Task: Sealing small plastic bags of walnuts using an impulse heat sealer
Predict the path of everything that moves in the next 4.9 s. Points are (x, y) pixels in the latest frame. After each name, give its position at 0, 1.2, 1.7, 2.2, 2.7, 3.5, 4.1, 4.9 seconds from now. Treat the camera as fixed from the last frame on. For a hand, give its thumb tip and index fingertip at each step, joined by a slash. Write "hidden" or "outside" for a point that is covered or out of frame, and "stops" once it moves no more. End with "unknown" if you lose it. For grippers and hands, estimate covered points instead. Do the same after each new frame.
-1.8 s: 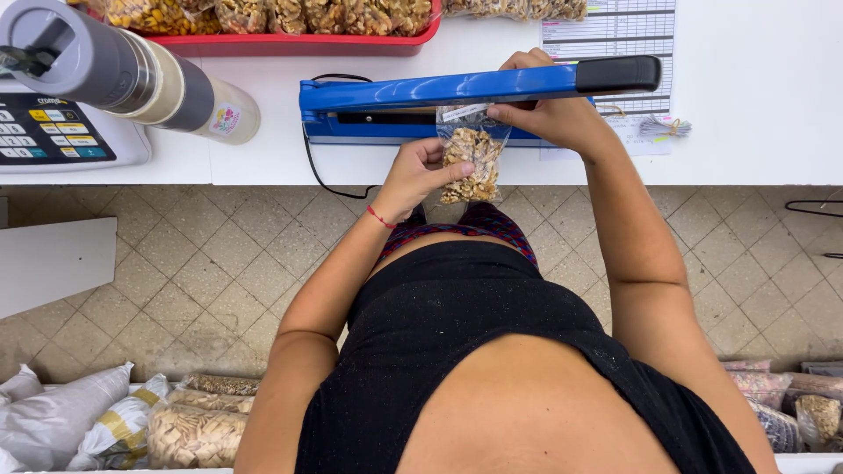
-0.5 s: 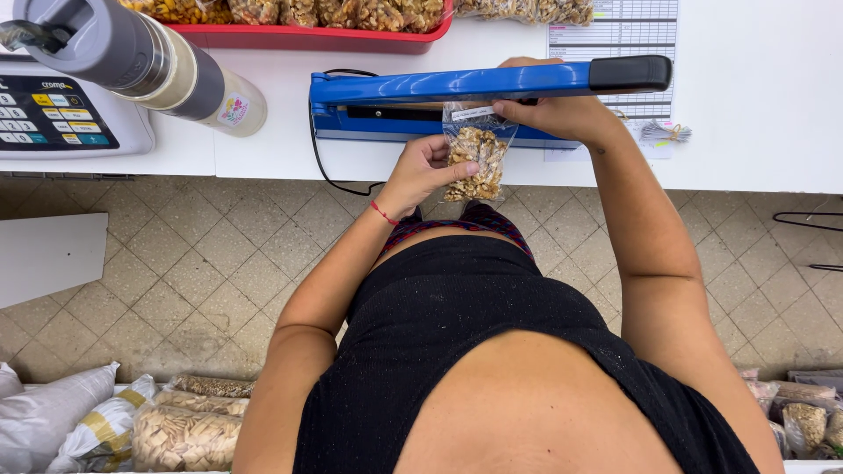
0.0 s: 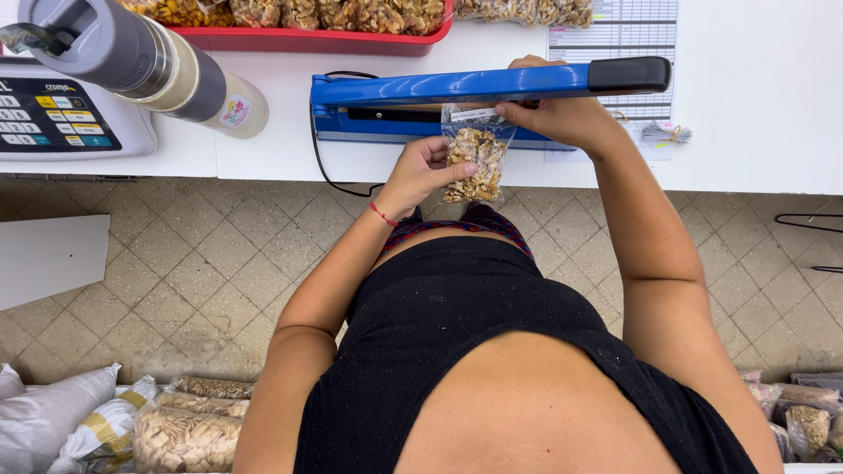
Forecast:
left hand: (474, 168)/(474, 156) (476, 168)/(474, 158) (480, 168)/(472, 152) (480, 163)/(473, 121) (476, 157)/(469, 112) (473, 153)/(466, 112) (473, 154)/(465, 119) (471, 155)/(451, 134)
right hand: (497, 106)/(506, 98) (494, 115)/(486, 113) (492, 114)/(488, 108) (491, 114)/(505, 109) (486, 113)/(485, 97) (701, 48)/(644, 62) (579, 82)/(572, 97) (577, 86)/(568, 99)

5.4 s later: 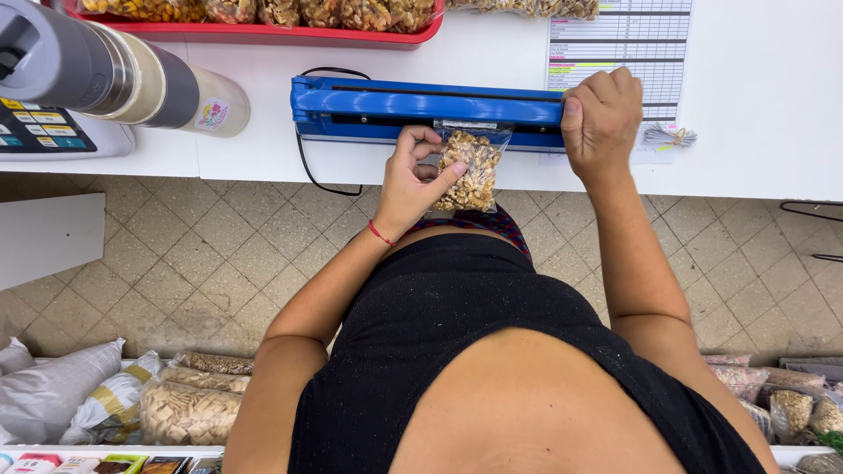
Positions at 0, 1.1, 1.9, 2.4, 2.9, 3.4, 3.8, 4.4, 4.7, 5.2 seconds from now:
small clear bag of walnuts: (470, 167) (471, 162) (470, 164) (473, 167) (474, 162) (469, 163) (466, 167) (503, 179) (600, 168) outside
left hand: (461, 167)/(437, 143) (458, 163)/(430, 139) (462, 167)/(433, 143) (465, 169)/(434, 144) (466, 169)/(436, 147) (455, 159)/(429, 142) (454, 159)/(430, 139) (496, 194)/(468, 158) (504, 176)/(495, 156) (497, 195)/(497, 189)
right hand: (573, 100)/(567, 109) (513, 204)/(516, 124) (494, 184)/(468, 114) (434, 117)/(422, 73) (499, 121)/(478, 79) (517, 160)/(516, 130) (504, 170)/(511, 128) (500, 215)/(517, 171) (605, 180)/(630, 149) outside

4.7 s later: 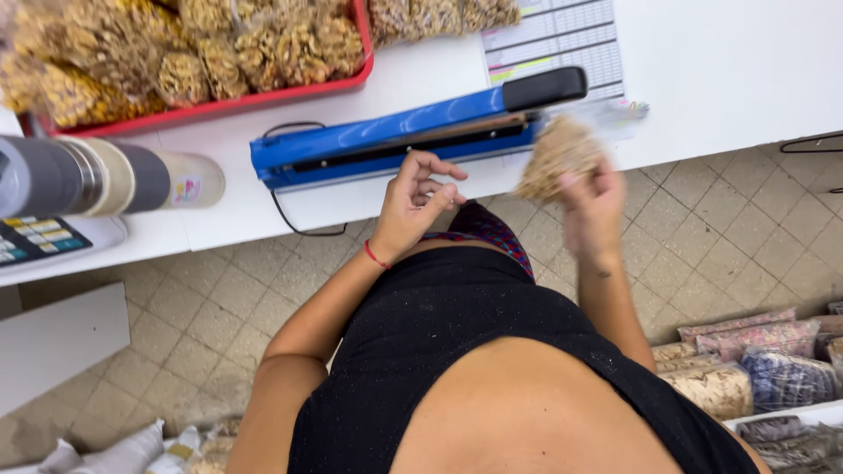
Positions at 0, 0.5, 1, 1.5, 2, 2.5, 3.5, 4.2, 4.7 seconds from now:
small clear bag of walnuts: (558, 158) (431, 2) outside outside hidden hidden hidden hidden hidden
left hand: (455, 188)/(444, 171) (456, 206)/(455, 201) (550, 210)/(546, 198) (816, 293)/(804, 290) outside outside outside outside outside
right hand: (553, 170)/(572, 136) outside (640, 73)/(632, 74) (827, 301)/(813, 287) outside outside outside outside outside

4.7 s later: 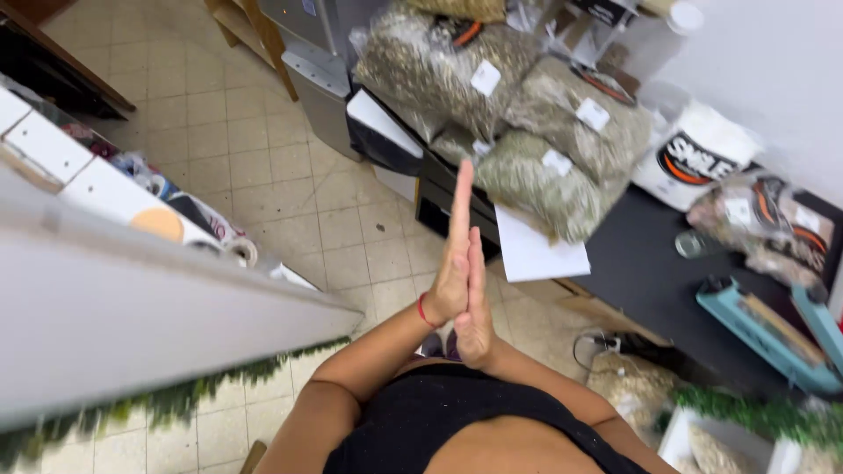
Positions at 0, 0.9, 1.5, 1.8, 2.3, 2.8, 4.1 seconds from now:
left hand: (455, 253)/(462, 169) outside outside outside outside outside outside
right hand: (466, 310)/(477, 239) outside outside outside outside outside unknown

